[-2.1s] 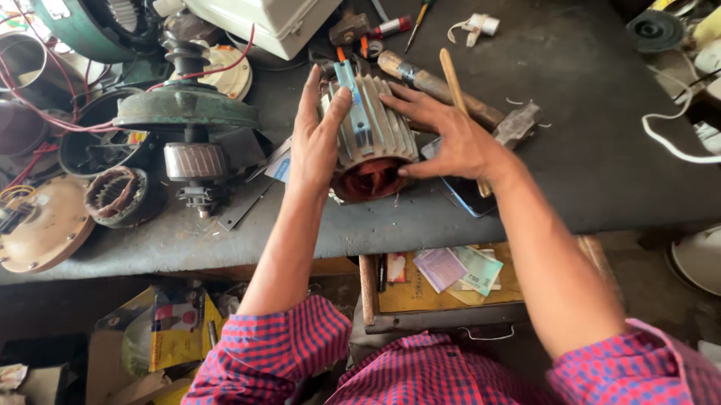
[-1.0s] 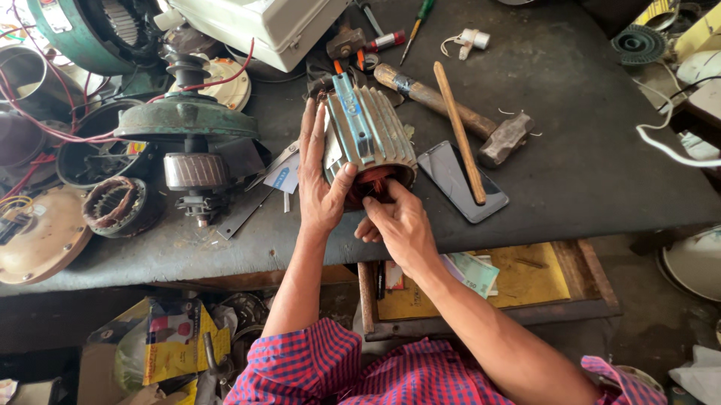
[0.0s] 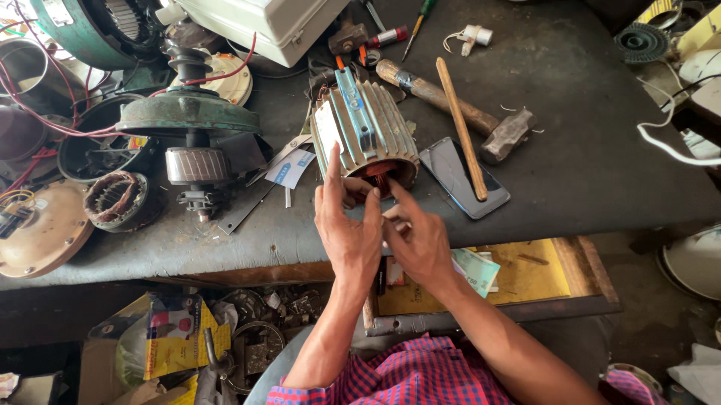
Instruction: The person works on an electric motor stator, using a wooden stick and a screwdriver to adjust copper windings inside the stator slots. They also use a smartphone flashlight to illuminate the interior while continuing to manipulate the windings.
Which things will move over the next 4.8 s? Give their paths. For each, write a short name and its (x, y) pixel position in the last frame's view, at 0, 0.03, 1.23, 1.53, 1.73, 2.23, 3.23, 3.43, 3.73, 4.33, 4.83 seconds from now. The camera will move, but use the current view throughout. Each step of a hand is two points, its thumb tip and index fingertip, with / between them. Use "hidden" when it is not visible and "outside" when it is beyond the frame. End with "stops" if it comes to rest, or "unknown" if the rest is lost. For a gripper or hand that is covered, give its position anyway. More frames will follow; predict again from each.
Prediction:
finned motor stator with blue handle: (363, 135) (364, 135) (375, 137) (376, 138) (380, 143) (365, 125) (354, 135) (355, 137) (353, 136) (347, 143) (338, 146)
flat wooden stick: (461, 128) (461, 128) (461, 128) (461, 128) (461, 128) (461, 128) (503, 136) (494, 137) (551, 177) (418, 226) (423, 178)
left hand: (372, 195)/(333, 146) (373, 195)/(334, 145) (390, 185)/(343, 129) (389, 187)/(335, 124) (389, 162)/(362, 72) (377, 74)/(365, 2) (369, 83)/(332, 6) (369, 83)/(331, 4) (364, 83)/(329, 5) (364, 88)/(327, 3) (361, 87)/outside
right hand: (384, 220)/(391, 179) (382, 221)/(391, 179) (382, 237)/(382, 180) (377, 221)/(380, 192) (369, 221)/(377, 187) (450, 172)/(452, 152) (507, 132)/(516, 117) (451, 144)/(449, 136) (462, 152)/(460, 149) (360, 208)/(355, 198) (354, 173)/(355, 165)

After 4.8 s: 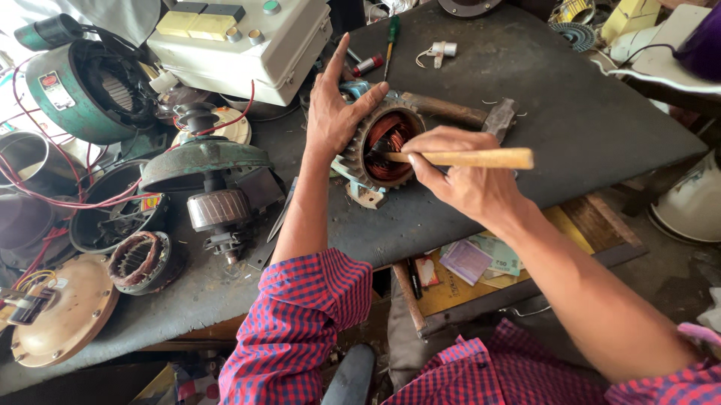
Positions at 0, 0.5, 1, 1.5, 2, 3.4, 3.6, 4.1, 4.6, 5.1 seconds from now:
finned motor stator with blue handle: (381, 142) (377, 142) (377, 141) (380, 140) (398, 171) (429, 167) stops
flat wooden stick: (456, 158) (429, 138) (427, 127) (443, 137) (477, 178) (480, 256) (492, 238) (469, 255) (475, 258) (478, 250)
left hand: (399, 82)/(348, 17) (402, 81)/(348, 14) (402, 80)/(349, 11) (403, 86)/(352, 15) (434, 126)/(393, 35) (457, 133)/(424, 60) stops
right hand: (410, 155)/(409, 149) (393, 147)/(396, 138) (393, 141)/(399, 136) (400, 145)/(407, 143) (432, 185)/(431, 178) (478, 247)/(472, 238) (486, 233)/(479, 224) (481, 248)/(465, 231) (483, 255)/(470, 235) (480, 252)/(469, 236)

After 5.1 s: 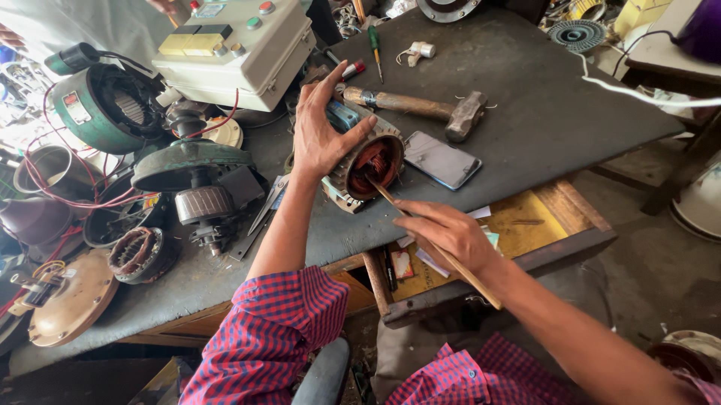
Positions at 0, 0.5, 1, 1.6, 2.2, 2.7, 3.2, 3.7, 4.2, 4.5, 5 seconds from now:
flat wooden stick: (434, 242) (416, 240) (416, 180) (425, 189) (430, 214) (497, 213) (466, 159) (451, 156) (449, 154) (471, 160) (478, 166)
left hand: (376, 121)/(346, 55) (377, 119)/(346, 54) (384, 119)/(353, 48) (355, 113)/(320, 55) (406, 221)/(395, 210) (411, 203)/(394, 194) (412, 200)/(398, 194) (420, 197)/(405, 187) stops
right hand: (413, 236)/(399, 221) (399, 232)/(390, 214) (380, 174)/(377, 168) (390, 182)/(385, 174) (401, 201)/(393, 187) (452, 196)/(439, 185) (426, 151)/(416, 146) (408, 145)/(404, 142) (407, 141)/(405, 145) (425, 146)/(419, 147) (435, 157)/(425, 156)

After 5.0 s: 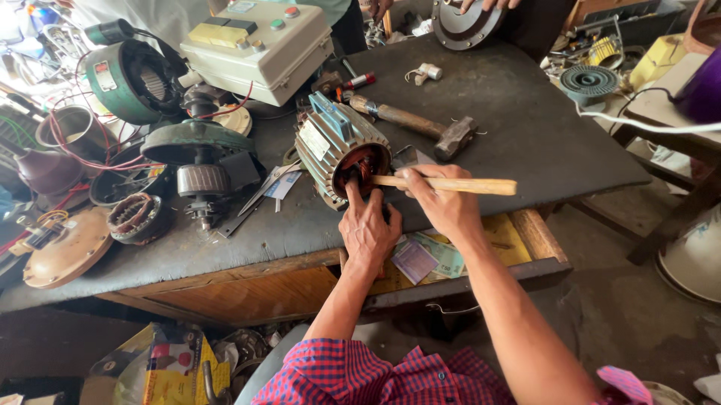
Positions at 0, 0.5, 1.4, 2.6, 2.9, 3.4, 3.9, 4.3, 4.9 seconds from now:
flat wooden stick: (443, 185) (420, 173) (413, 197) (402, 172) (407, 187) (405, 188) (413, 161) (434, 169) (432, 168)
right hand: (405, 170)/(399, 169) (380, 159)/(380, 157) (376, 175)/(375, 171) (362, 161)/(366, 160) (370, 171)/(371, 168) (369, 174)/(367, 168) (365, 155)/(371, 157) (384, 154)/(379, 149) (381, 156)/(378, 150)

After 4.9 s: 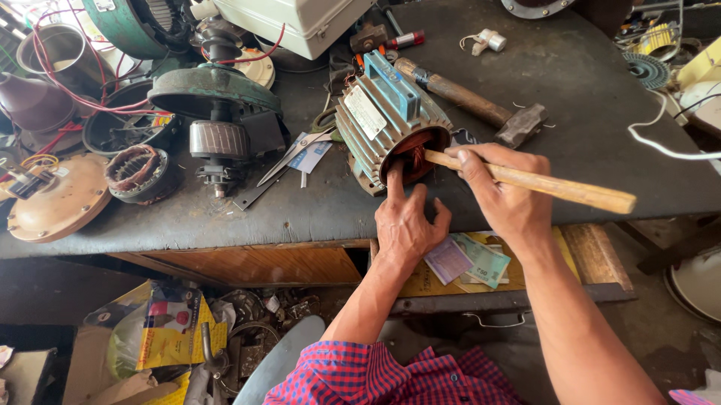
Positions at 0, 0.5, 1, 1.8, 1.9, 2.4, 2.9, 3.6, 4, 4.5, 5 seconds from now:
flat wooden stick: (527, 180) (492, 198) (499, 193) (539, 180) (534, 177) (493, 198) (520, 156) (525, 157) (516, 163) (520, 169) (536, 142)
right hand: (461, 154)/(455, 145) (437, 165)/(436, 157) (444, 173)/(442, 165) (473, 153)/(466, 148) (467, 153)/(460, 147) (440, 169)/(437, 158) (446, 141)/(448, 135) (449, 138)/(449, 132) (443, 143)/(445, 137) (448, 146)/(449, 142) (455, 137)/(457, 131)

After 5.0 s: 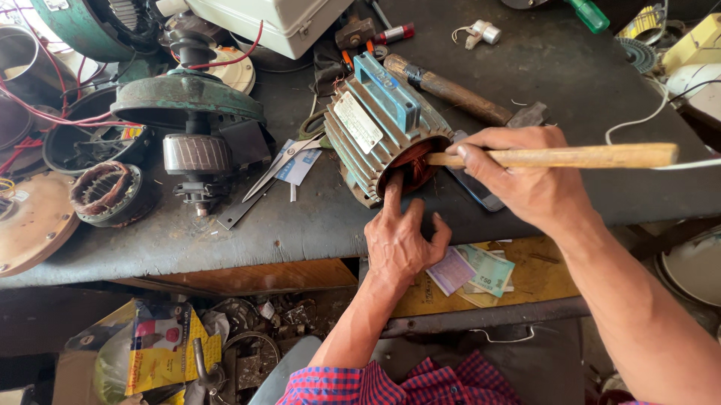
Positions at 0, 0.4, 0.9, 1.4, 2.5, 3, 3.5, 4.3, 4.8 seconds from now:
flat wooden stick: (550, 158) (552, 154) (548, 170) (557, 142) (569, 153) (576, 138) (525, 102) (551, 77) (551, 77)
right hand: (459, 152)/(461, 144) (462, 151)/(463, 144) (455, 158)/(457, 150) (470, 145)/(469, 137) (480, 150)/(477, 144) (557, 103)/(564, 117) (439, 80)/(436, 66) (332, 74)/(327, 88) (309, 58)/(307, 68)

